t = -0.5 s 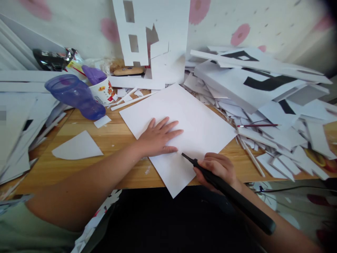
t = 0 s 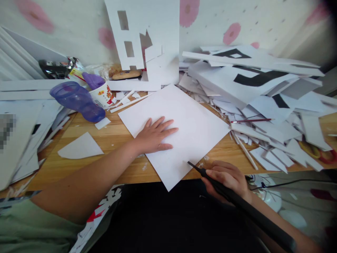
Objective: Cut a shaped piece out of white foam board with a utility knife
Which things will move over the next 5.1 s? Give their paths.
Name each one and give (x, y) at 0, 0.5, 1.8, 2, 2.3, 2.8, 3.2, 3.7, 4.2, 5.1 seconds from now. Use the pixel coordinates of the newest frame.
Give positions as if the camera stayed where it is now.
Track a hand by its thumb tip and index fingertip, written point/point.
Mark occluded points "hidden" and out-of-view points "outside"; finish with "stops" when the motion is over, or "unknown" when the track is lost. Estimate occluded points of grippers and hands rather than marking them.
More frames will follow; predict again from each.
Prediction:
black utility knife: (241, 204) (252, 213) (209, 126) (210, 126) (208, 126) (203, 122) (201, 122) (203, 121) (206, 118) (210, 113)
right hand: (205, 178)/(204, 177) (215, 186)/(217, 185) (187, 132)/(192, 136) (188, 133)/(192, 137) (186, 133)/(191, 137) (181, 135)/(188, 136) (180, 133)/(187, 136) (183, 132)/(190, 135) (185, 129)/(193, 132) (189, 125)/(196, 127)

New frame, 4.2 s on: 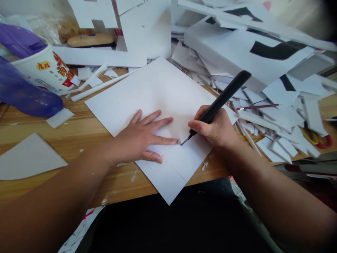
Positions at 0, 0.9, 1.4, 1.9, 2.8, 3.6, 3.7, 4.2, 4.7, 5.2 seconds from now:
black utility knife: (216, 106) (220, 99) (265, 108) (256, 115) (225, 118) (249, 117) (266, 104) (280, 96) (271, 98) (198, 110)
left hand: (163, 160)/(175, 142) (163, 161)/(175, 143) (160, 138)/(164, 126) (148, 127)/(154, 120) (140, 129)/(155, 124) (160, 152)/(168, 145) (170, 170)/(176, 161) (178, 183)/(185, 177) (170, 168)/(178, 156) (154, 153)/(154, 123)
right hand: (186, 123)/(195, 125) (191, 116)/(200, 119) (220, 114)/(227, 117) (205, 111)/(217, 107) (185, 117)/(190, 108) (222, 97)/(231, 92) (237, 93)/(245, 90) (259, 90)/(266, 89) (241, 90)/(249, 85) (168, 114)/(170, 101)

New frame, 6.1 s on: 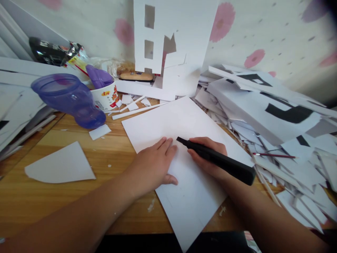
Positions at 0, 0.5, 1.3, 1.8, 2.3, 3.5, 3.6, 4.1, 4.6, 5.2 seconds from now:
black utility knife: (216, 158) (216, 165) (224, 172) (233, 181) (245, 198) outside outside outside (306, 225) (286, 164)
left hand: (173, 181)/(175, 148) (177, 181)/(174, 141) (179, 181)/(176, 143) (180, 180)/(176, 143) (180, 179)/(175, 143) (178, 178)/(175, 141) (178, 177)/(175, 141) (177, 175)/(176, 141) (156, 214)/(151, 211) outside/(156, 206)
right hand: (190, 151)/(190, 143) (192, 157)/(191, 148) (198, 164)/(197, 155) (204, 170)/(202, 161) (213, 182)/(211, 171) (242, 219)/(243, 208) (245, 222)/(247, 212) (264, 248)/(267, 238) unknown

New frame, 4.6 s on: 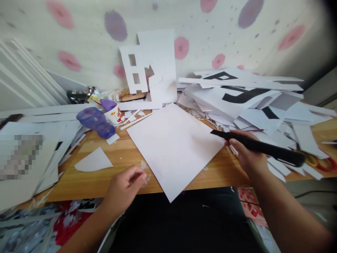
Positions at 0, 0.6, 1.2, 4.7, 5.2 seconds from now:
black utility knife: (241, 167) (232, 133) (237, 172) hidden hidden
square white foam board: (173, 143) (171, 144) (161, 150) (170, 144) (170, 144)
left hand: (147, 175)/(147, 177) (146, 194)/(149, 174) (129, 192)/(137, 173) (67, 186)/(69, 178) (143, 200)/(142, 182)

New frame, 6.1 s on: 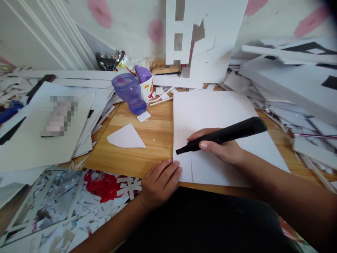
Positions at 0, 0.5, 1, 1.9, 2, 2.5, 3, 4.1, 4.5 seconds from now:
black utility knife: (222, 135) (217, 141) (216, 144) (217, 150) (217, 149) (218, 146) (219, 148) (237, 151) (240, 150)
right hand: (197, 145)/(190, 139) (190, 151)/(188, 147) (189, 155)/(186, 150) (193, 158)/(188, 152) (193, 158)/(187, 152) (192, 155)/(187, 149) (192, 157)/(188, 151) (210, 160)/(203, 154) (212, 159)/(205, 153)

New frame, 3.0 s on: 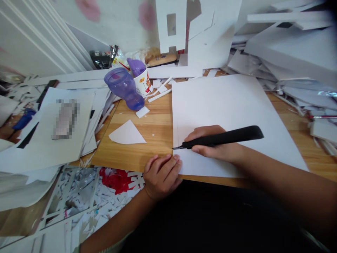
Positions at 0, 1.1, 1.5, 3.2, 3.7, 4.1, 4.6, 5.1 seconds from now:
black utility knife: (219, 138) (239, 141) (243, 140) hidden hidden hidden (273, 159) (310, 181)
square white foam board: (228, 123) (228, 123) (228, 123) (235, 131) (234, 132) (226, 135) (206, 114) (215, 122)
left hand: (178, 171)/(182, 163) (177, 170)/(183, 163) (176, 170)/(183, 163) (189, 159)/(183, 143) (200, 176)/(200, 158) (196, 181)/(200, 160) (202, 161)/(200, 148) (194, 172)/(191, 176)
right hand: (191, 150)/(186, 144) (210, 152)/(202, 146) (212, 151)/(204, 145) unknown

